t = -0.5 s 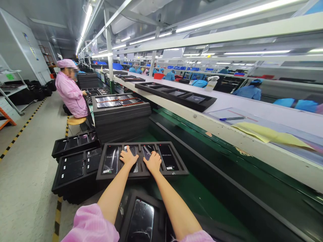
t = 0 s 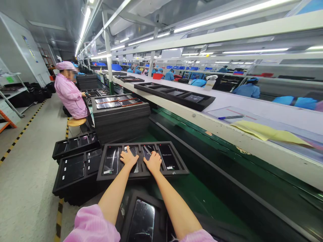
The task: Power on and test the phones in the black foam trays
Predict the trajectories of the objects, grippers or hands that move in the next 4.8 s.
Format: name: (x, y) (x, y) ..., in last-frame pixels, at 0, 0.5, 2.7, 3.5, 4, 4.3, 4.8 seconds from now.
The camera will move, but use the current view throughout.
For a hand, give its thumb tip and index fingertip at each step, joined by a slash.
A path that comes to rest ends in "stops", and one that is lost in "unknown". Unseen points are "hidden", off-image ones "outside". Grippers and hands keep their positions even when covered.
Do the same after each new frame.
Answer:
left hand: (136, 156)/(127, 147) (134, 155)/(126, 148) (115, 185)/(114, 180) (119, 159)/(113, 152) (118, 158)/(110, 148) stops
right hand: (146, 158)/(152, 154) (147, 157)/(154, 151) (186, 181)/(186, 175) (162, 158)/(168, 154) stops

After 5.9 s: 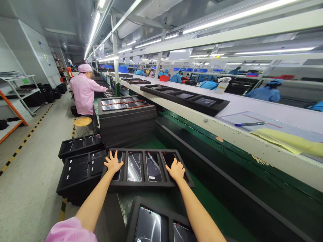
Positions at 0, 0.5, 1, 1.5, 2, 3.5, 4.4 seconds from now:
right hand: (167, 165)/(175, 160) (167, 165)/(175, 160) (167, 165)/(175, 160) (167, 165)/(175, 160) (167, 165)/(175, 160) (149, 165)/(157, 159) (148, 167)/(157, 159)

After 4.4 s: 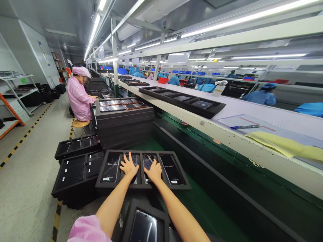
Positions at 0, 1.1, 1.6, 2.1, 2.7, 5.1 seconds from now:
black foam tray of four phones: (142, 169) (142, 169) (142, 169) (142, 169) (142, 169) (159, 170)
left hand: (136, 166)/(129, 153) (136, 165)/(128, 153) (136, 165)/(128, 153) (136, 165)/(129, 153) (136, 166)/(128, 153) (101, 167)/(103, 169)
right hand: (145, 169)/(154, 161) (149, 166)/(153, 161) (149, 166)/(153, 162) (149, 166)/(153, 162) (149, 167)/(153, 162) (222, 174)/(215, 180)

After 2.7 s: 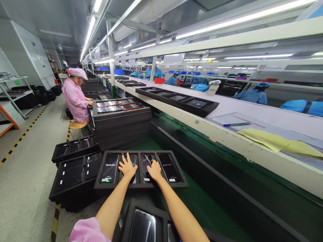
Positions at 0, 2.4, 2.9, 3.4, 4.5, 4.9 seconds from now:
black foam tray of four phones: (140, 169) (157, 169) (164, 222) stops
left hand: (134, 165)/(127, 153) (99, 168)/(102, 170) unknown
right hand: (148, 166)/(151, 162) (217, 170)/(211, 176) unknown

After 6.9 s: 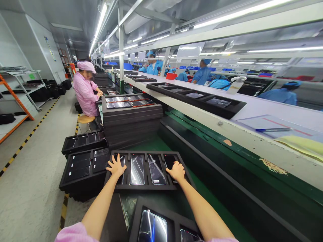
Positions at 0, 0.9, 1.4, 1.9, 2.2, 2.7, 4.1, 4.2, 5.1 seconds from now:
left hand: (124, 165)/(118, 155) (124, 165)/(118, 155) (133, 166)/(144, 163) (138, 168)/(144, 166) stops
right hand: (167, 169)/(174, 163) (167, 169)/(174, 164) (156, 165)/(162, 159) (149, 171)/(159, 160) (151, 170)/(158, 160) (151, 171)/(157, 162) stops

